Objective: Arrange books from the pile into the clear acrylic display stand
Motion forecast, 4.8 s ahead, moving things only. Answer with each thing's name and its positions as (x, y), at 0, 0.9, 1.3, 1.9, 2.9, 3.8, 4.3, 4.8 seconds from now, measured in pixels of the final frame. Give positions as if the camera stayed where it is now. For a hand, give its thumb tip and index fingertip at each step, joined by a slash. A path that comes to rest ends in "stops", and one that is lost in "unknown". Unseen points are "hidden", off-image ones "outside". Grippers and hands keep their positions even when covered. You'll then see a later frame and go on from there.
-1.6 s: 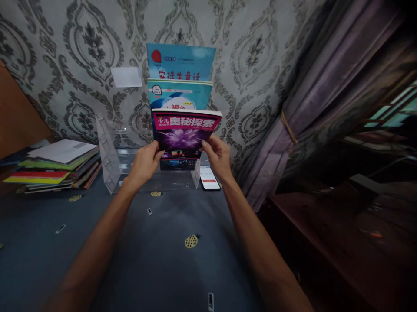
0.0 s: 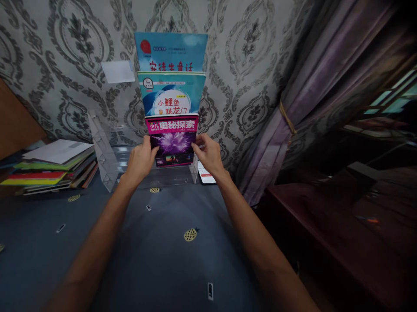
left hand: (157, 148)/(152, 142) (157, 149)/(154, 146) (157, 149)/(156, 146) (156, 149)/(158, 141) (154, 148)/(157, 134) (155, 147)/(158, 139) stops
right hand: (192, 144)/(192, 142) (192, 146)/(190, 139) (194, 145)/(191, 142) (194, 145)/(191, 141) (193, 145)/(191, 142) (195, 146)/(191, 149) (201, 143)/(195, 137) (203, 142)/(192, 131)

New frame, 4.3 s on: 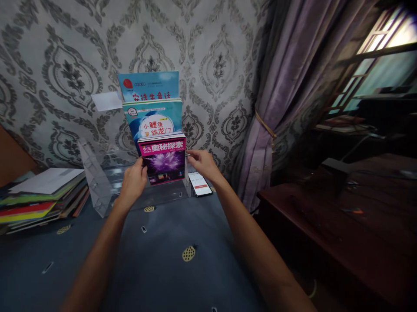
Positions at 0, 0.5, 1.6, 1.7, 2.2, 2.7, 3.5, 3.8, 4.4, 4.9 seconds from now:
magenta and purple book: (164, 160) (165, 161) (163, 160) (163, 160) (161, 162) (157, 163) (154, 163) (159, 162) stops
left hand: (145, 166)/(148, 160) (145, 170)/(148, 161) (147, 175)/(150, 167) (147, 175)/(150, 167) (137, 173)/(145, 168) (137, 170)/(143, 167) (138, 175)/(141, 164) (147, 182)/(147, 165) (150, 180)/(147, 164) (152, 176)/(149, 163)
right hand: (188, 158)/(182, 153) (189, 157)/(178, 148) (184, 159)/(177, 152) (184, 160)/(177, 152) (184, 160)/(178, 153) (191, 152)/(187, 147) (183, 147)/(185, 140) (185, 143)/(180, 143) (182, 154)/(181, 148) (181, 150)/(179, 149)

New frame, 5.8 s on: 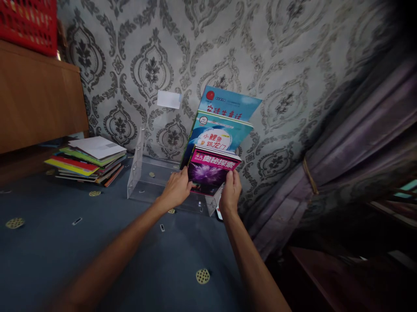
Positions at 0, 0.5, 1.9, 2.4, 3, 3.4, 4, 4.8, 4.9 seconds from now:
thin white booklet: (98, 146) (98, 146) (98, 146) (95, 148) (70, 200) (107, 218) (161, 246) (175, 254) (186, 259)
left hand: (189, 182)/(188, 168) (189, 181)/(189, 169) (110, 156)/(105, 151) (91, 163)/(93, 163) (85, 214)/(92, 213) unknown
right hand: (230, 171)/(226, 165) (231, 171)/(225, 166) (266, 170)/(258, 160) (179, 213)/(168, 204) (161, 265)/(149, 255) (172, 245)/(162, 237) (175, 256)/(167, 251) (162, 284)/(162, 284) (163, 282)/(164, 283)

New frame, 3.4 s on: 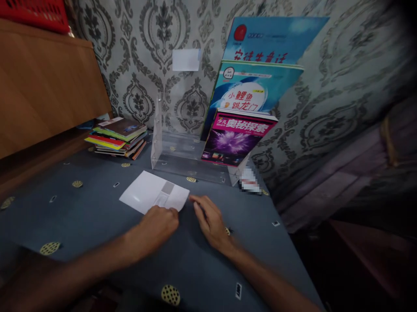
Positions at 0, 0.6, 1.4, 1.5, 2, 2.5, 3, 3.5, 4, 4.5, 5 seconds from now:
thin white booklet: (139, 183) (190, 207) (214, 216) (226, 221) (239, 225) (226, 224) (228, 226) (224, 226) (230, 227) (232, 225) (226, 226)
right hand: (195, 205)/(185, 199) (198, 215)/(190, 210) (188, 233)/(187, 234) (188, 232)/(189, 233) (199, 213)/(197, 213) (225, 212)/(223, 199) (230, 214)/(227, 199) (230, 215)/(229, 201) (209, 229)/(204, 212) (196, 257)/(186, 240) (236, 221)/(230, 206)

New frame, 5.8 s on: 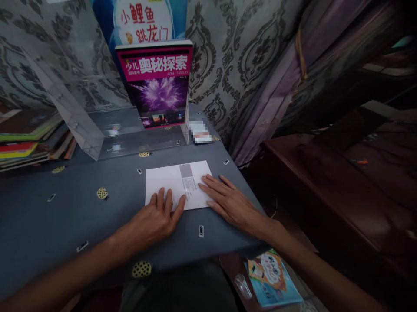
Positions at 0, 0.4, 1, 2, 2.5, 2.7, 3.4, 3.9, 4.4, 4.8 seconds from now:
thin white booklet: (180, 185) (186, 188) (174, 174) (173, 196) (173, 192) (172, 191) (172, 193) (170, 193) (168, 191) (167, 184)
left hand: (167, 211)/(184, 198) (161, 205)/(171, 206) (147, 181)/(154, 186) (154, 183)/(154, 169) (154, 182)/(154, 171) (154, 182)/(154, 171) (154, 183)/(154, 171) (151, 177)/(153, 167) (145, 163)/(142, 158) (151, 170)/(158, 165)
right hand: (207, 202)/(196, 186) (217, 201)/(206, 192) (199, 170)/(200, 184) (155, 180)/(149, 166) (175, 172)/(169, 159) (179, 182)/(173, 168) (163, 257)/(150, 230) (189, 203)/(181, 187) (186, 204)/(179, 187) (189, 187)/(182, 171)

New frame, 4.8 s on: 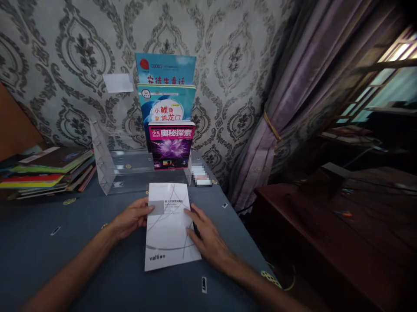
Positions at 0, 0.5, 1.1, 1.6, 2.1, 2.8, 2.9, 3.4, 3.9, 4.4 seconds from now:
thin white booklet: (170, 224) (164, 183) (164, 173) (170, 146) (172, 154) (174, 162) stops
left hand: (159, 207)/(164, 203) (149, 182)/(155, 177) (146, 179)/(145, 182) (149, 155)/(152, 148) (152, 160)/(154, 156) (156, 167)/(158, 164) (156, 167)/(158, 163) (153, 163)/(150, 165) stops
right hand: (190, 229)/(184, 212) (185, 185)/(187, 176) (183, 176)/(178, 175) (187, 150)/(184, 149) (190, 157)/(187, 157) (194, 156)/(190, 153) (194, 155)/(190, 151) (193, 155)/(190, 151) (192, 156)/(190, 158) (192, 155)/(190, 158)

